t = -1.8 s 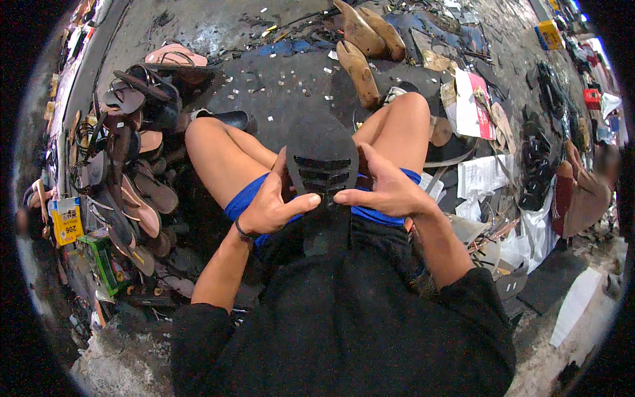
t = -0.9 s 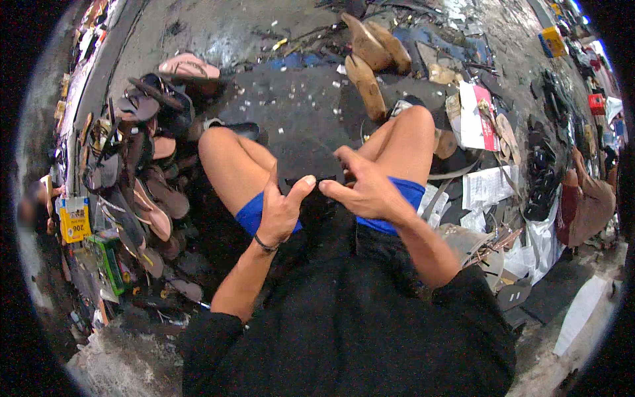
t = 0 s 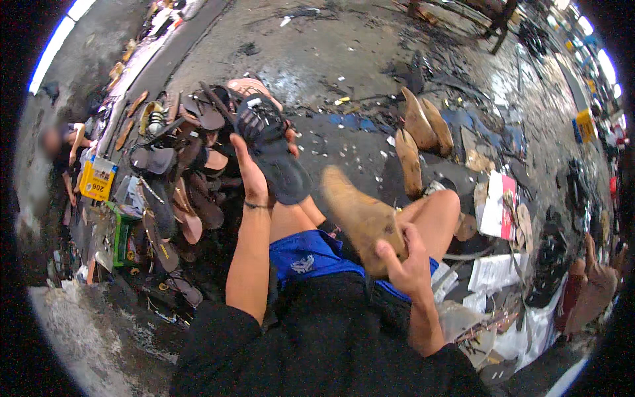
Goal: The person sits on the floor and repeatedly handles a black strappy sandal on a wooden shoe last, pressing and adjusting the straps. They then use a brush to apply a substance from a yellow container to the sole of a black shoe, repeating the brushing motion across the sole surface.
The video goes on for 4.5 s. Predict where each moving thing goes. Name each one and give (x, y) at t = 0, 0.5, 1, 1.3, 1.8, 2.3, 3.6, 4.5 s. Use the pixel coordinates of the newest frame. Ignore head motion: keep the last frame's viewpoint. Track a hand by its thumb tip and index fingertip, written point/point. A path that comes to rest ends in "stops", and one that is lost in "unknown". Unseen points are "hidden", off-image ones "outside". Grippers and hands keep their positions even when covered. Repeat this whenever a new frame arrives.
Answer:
black strappy sandal: (272, 147) (332, 196) (156, 139) (164, 129) stops
black strappy sandal: (416, 73) (416, 73) (416, 73) (426, 70) (386, 64) (356, 198) (327, 232) (362, 258)
wooden shoe last: (365, 220) (385, 163) stops
wooden shoe last: (409, 163) (409, 163) (409, 163) (409, 163) (409, 163) (404, 166) (338, 251) (351, 280)
left hand: (237, 134)/(284, 125) (293, 186)/(323, 172) (126, 149)/(138, 139) (233, 200)/(223, 188) (294, 97)/(313, 99) (316, 191)/(335, 192) (317, 200)/(332, 195) (352, 217)/(364, 204)
right hand: (377, 242)/(391, 221) (346, 181)/(350, 144) (344, 164)/(353, 148) (398, 101)/(407, 97) (367, 139)/(373, 123) (404, 177)/(411, 172) (344, 293)/(364, 260) (338, 194)/(348, 201)

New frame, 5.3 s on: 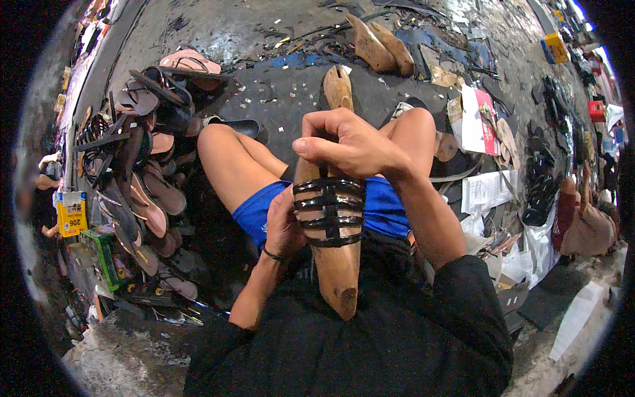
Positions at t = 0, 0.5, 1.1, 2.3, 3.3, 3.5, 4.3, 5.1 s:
black strappy sandal: (328, 213) (317, 217) (311, 223) (302, 229) (312, 222) (314, 224) (306, 232) (345, 221)
wooden shoe last: (332, 233) (324, 239) (316, 236) (307, 240) (317, 233) (318, 235) (311, 241) (346, 234)
left hand: (288, 189)/(312, 184) (296, 162)/(313, 141) (300, 173)/(310, 166) (282, 180)/(301, 169) (308, 170)/(323, 161) (304, 172)/(323, 159) (288, 181)/(308, 167) (309, 166)/(334, 160)
right hand: (297, 147)/(308, 155) (291, 149)/(298, 143) (337, 176)/(319, 184) (331, 187)/(310, 199) (336, 213)/(337, 196) (339, 176)/(320, 187) (332, 203)/(313, 210) (308, 150)/(330, 150)

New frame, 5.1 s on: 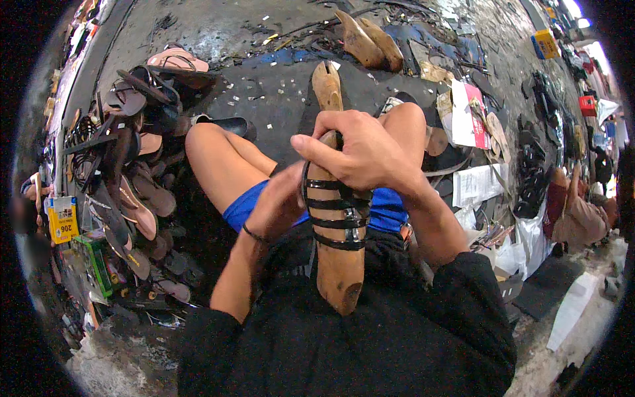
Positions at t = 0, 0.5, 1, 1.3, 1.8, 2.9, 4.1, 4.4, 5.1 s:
black strappy sandal: (336, 216) (326, 222) (326, 224) (322, 221) (305, 212) (278, 232) (290, 204) (287, 185) (318, 194)
wooden shoe last: (338, 230) (329, 235) (327, 236) (323, 234) (311, 227) (288, 250) (306, 216) (318, 191) (329, 189)
left hand: (298, 162)/(323, 155) (296, 197)/(311, 187) (296, 212)/(311, 205) (300, 223)/(313, 214) (295, 169)/(304, 154) (253, 184)/(274, 175) (276, 141)/(287, 155) (236, 150)/(271, 142) (314, 174)/(308, 152)
right hand: (297, 145)/(319, 145) (292, 155)/(309, 154) (297, 154)/(312, 155) (293, 152)/(308, 154) (330, 135)/(332, 115) (303, 195)/(288, 213) (327, 251)/(337, 197) (329, 198)/(322, 177) (329, 175)/(343, 145)

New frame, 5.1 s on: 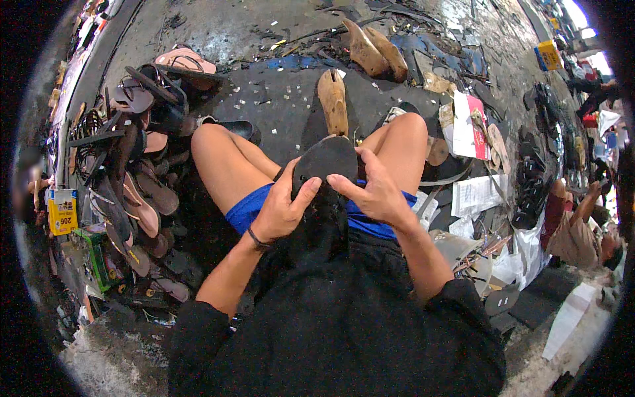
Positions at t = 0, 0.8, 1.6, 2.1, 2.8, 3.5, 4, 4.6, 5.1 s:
black strappy sandal: (321, 198) (320, 197) (321, 202) (322, 199) (254, 127) (296, 88) (266, 81) (285, 122) (282, 127)
wooden shoe last: (332, 194) (330, 192) (328, 193) (327, 194) (287, 139) (326, 109) (320, 119) (349, 83) (349, 83)
left hand: (319, 179)/(314, 157) (301, 187)/(307, 155) (314, 215)/(306, 158) (320, 207)/(312, 157) (231, 122)/(263, 98) (260, 80)/(307, 72) (274, 77)/(276, 72) (235, 117)/(293, 88) (238, 127)/(287, 98)
right hand: (333, 180)/(348, 152) (340, 201)/(337, 157) (325, 214)/(332, 150) (328, 202)/(334, 159) (302, 181)/(305, 146) (339, 139)/(352, 114) (330, 153)/(345, 125) (330, 122)/(353, 58) (304, 128)/(326, 53)

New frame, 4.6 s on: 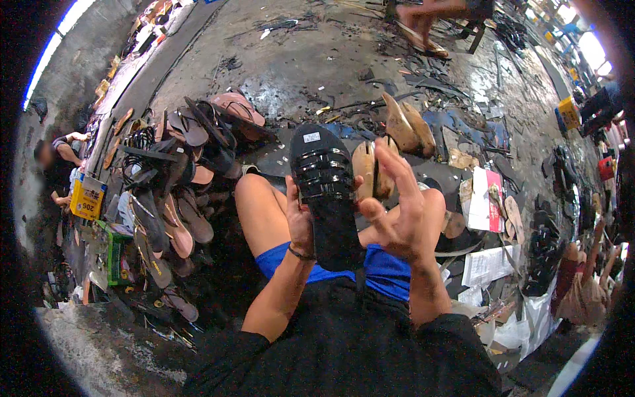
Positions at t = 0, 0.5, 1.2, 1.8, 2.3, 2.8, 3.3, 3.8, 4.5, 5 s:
black strappy sandal: (325, 191) (323, 194) (303, 203) (270, 188) (305, 228) (324, 249) (314, 266) (301, 285) (303, 279) (308, 277)
wooden shoe last: (385, 167) (385, 167) (391, 163) (341, 238) (312, 238) (330, 258) (311, 286) (292, 309) (293, 296) (298, 294)
left hand: (284, 177)/(336, 162) (285, 186)/(331, 170) (257, 179)/(302, 159) (232, 182)/(267, 158) (266, 202)/(300, 188) (317, 221)/(320, 211) (307, 221)/(317, 220) (251, 244)/(278, 226) (260, 239)/(293, 223) (269, 228)/(299, 217)
right hand: (364, 201)/(387, 148) (344, 203)/(368, 143) (379, 164)/(391, 153) (365, 264)/(367, 238) (325, 278)/(342, 243) (341, 298)/(357, 264) (337, 246)/(322, 246) (310, 268)/(304, 257) (317, 269)/(319, 257) (332, 252)/(325, 241)

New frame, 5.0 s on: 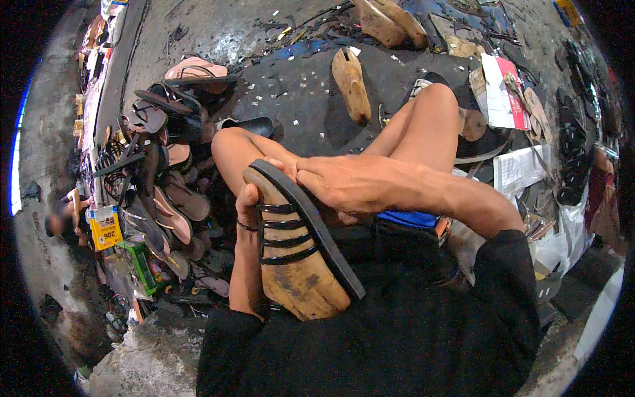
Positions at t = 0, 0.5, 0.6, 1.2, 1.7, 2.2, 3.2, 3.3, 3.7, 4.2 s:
black strappy sandal: (300, 232) (294, 238) (296, 238) (292, 198) (299, 203) (308, 230) (299, 235) (298, 227) (312, 176) (336, 189)
wooden shoe last: (293, 256) (289, 262) (291, 262) (307, 217) (310, 219) (313, 247) (306, 252) (307, 244) (339, 182) hidden
left hand: (236, 191)/(271, 164) (234, 205)/(267, 172) (238, 202)/(275, 170) (273, 161)/(281, 165) (277, 163)/(285, 161) (284, 180)/(293, 169) (266, 183)/(276, 169) (272, 175)/(279, 166) (235, 134)/(265, 133) (292, 154)/(322, 144)
right hand: (319, 194)/(308, 183) (302, 213)/(296, 216) (303, 214)/(301, 218) (344, 277)/(343, 199) (343, 290)/(348, 213) (331, 172)/(313, 193) (336, 202)/(316, 205) (342, 204)/(331, 191) (352, 195)/(346, 168) (344, 181)/(356, 144)

